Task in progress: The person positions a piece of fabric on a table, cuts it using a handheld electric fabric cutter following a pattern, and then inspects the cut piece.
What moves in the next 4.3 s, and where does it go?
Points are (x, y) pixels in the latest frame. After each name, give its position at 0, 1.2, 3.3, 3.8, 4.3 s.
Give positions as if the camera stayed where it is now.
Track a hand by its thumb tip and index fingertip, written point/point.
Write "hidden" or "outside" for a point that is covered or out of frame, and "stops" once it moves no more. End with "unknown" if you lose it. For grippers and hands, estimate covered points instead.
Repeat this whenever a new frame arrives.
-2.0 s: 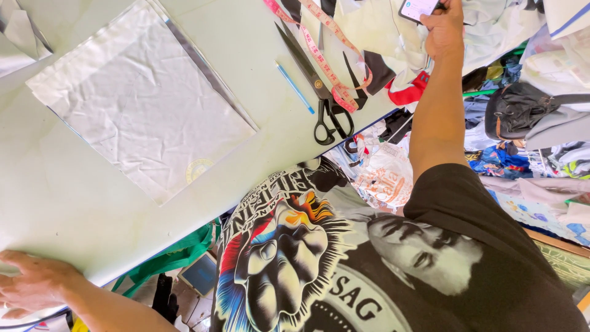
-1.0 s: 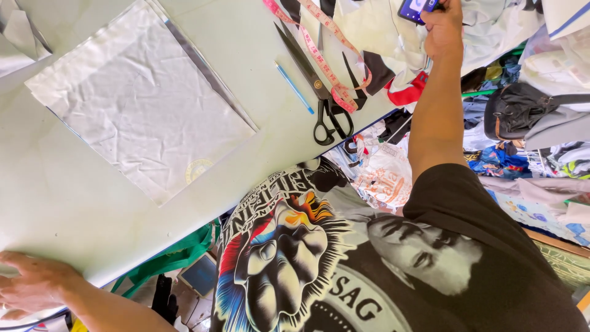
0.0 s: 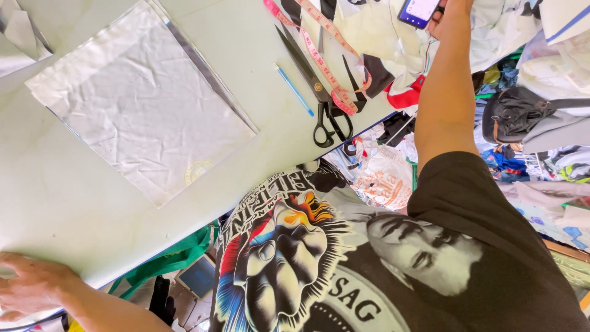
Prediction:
right hand: outside/(446, 1) outside/(443, 3) (420, 25)/(437, 0) stops

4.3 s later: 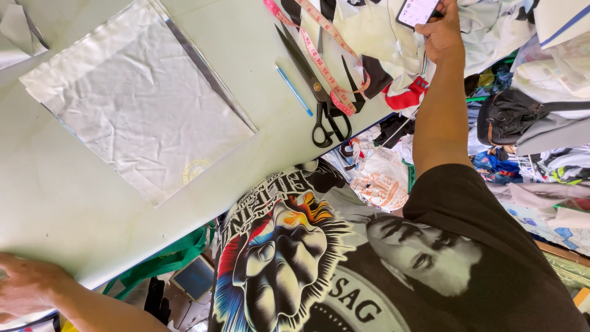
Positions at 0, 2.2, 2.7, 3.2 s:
smartphone: (417, 12) (412, 27) hidden hidden
blue pen: (294, 89) (294, 89) (294, 88) (300, 107)
right hand: (416, 27)/(434, 6) (342, 75)/(351, 59) (297, 108)/(297, 97) (362, 67)/(368, 55)

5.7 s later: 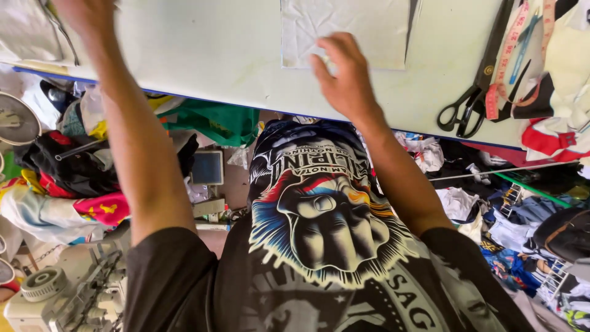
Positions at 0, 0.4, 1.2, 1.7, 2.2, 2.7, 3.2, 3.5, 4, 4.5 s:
electric rotary fabric cutter: hidden (169, 41) (354, 135) (309, 115) (299, 107) (295, 100) (295, 95) (298, 87) (305, 69) (303, 43)
left hand: outside (247, 105)/(235, 105) (283, 72)/(280, 63) (278, 61)/(276, 56) (274, 58)/(271, 56) (274, 57)/(270, 54) (275, 60)/(273, 56) (274, 60)/(271, 57) (269, 55)/(268, 61) (273, 62)/(271, 61)
right hand: (313, 56)/(315, 41) (192, 82)/(191, 49) (345, 173)/(351, 155) (285, 142)/(307, 124) (276, 134)/(304, 116) (274, 126)/(275, 142) (273, 121)/(278, 126) (275, 114)/(286, 110) (278, 97)/(290, 92) (277, 78)/(284, 75)

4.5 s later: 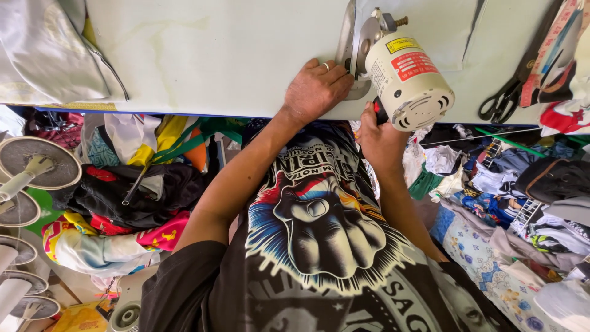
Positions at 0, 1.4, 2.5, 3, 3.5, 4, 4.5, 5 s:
electric rotary fabric cutter: (402, 72) (416, 13) (414, 2) (371, 118) (498, 146) (516, 120) (518, 112) (519, 106)
white fabric stack with yellow logo: (424, 23) (424, 23) (424, 23) (424, 23) (415, 36) (403, 43) stops
narrow grey-white fabric strip: (347, 35) (347, 35) (348, 31) outside (191, 75) stops
left hand: (349, 81)/(348, 81) (347, 77)/(343, 82) (343, 82)/(342, 82) outside (433, 68)/(436, 64) (467, 68)/(467, 69) (459, 69)/(467, 68) (457, 69)/(466, 69)
right hand: (369, 105)/(376, 102) (375, 50)/(364, 72) (383, 7)/(389, 29) (374, 142)/(377, 126) (471, 166)/(498, 150) (489, 144)/(513, 124) (493, 138)/(502, 126) (494, 133)/(510, 114)

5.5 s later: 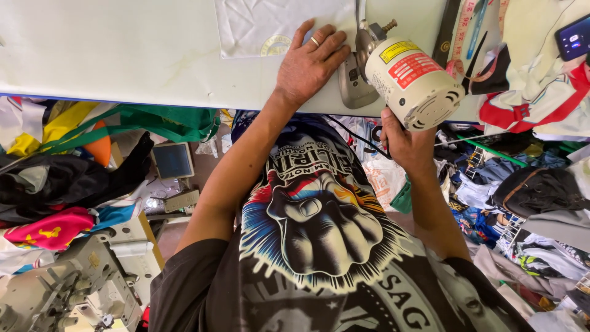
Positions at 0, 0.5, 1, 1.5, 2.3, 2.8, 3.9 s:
electric rotary fabric cutter: (406, 77) (407, 75) (405, 60) (404, 32) outside outside (343, 0)
left hand: (339, 48)/(346, 47) (342, 50)/(346, 48) (342, 50)/(346, 48) (340, 49)/(343, 49) (313, 37)/(297, 15) (307, 35)/(295, 15) (301, 40)/(290, 20)
right hand: (384, 112)/(395, 96) (385, 111)/(406, 83) (384, 99)/(404, 70) (383, 72)/(386, 80) (367, 22)/(375, 32) outside outside

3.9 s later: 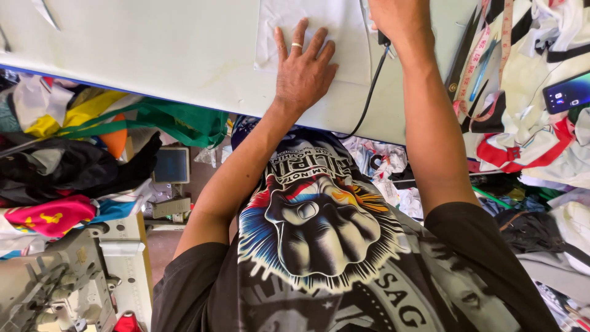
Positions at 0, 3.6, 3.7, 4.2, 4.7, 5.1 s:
electric rotary fabric cutter: (383, 35) outside outside outside outside outside
left hand: (333, 64)/(328, 46) (252, 9)/outside (253, 9)/outside (252, 9)/outside (250, 11)/outside (248, 9)/outside
right hand: outside/(393, 1) (269, 3)/(272, 3) (269, 2)/outside (269, 2)/(283, 14) (268, 3)/(280, 18) (258, 4)/(265, 9)

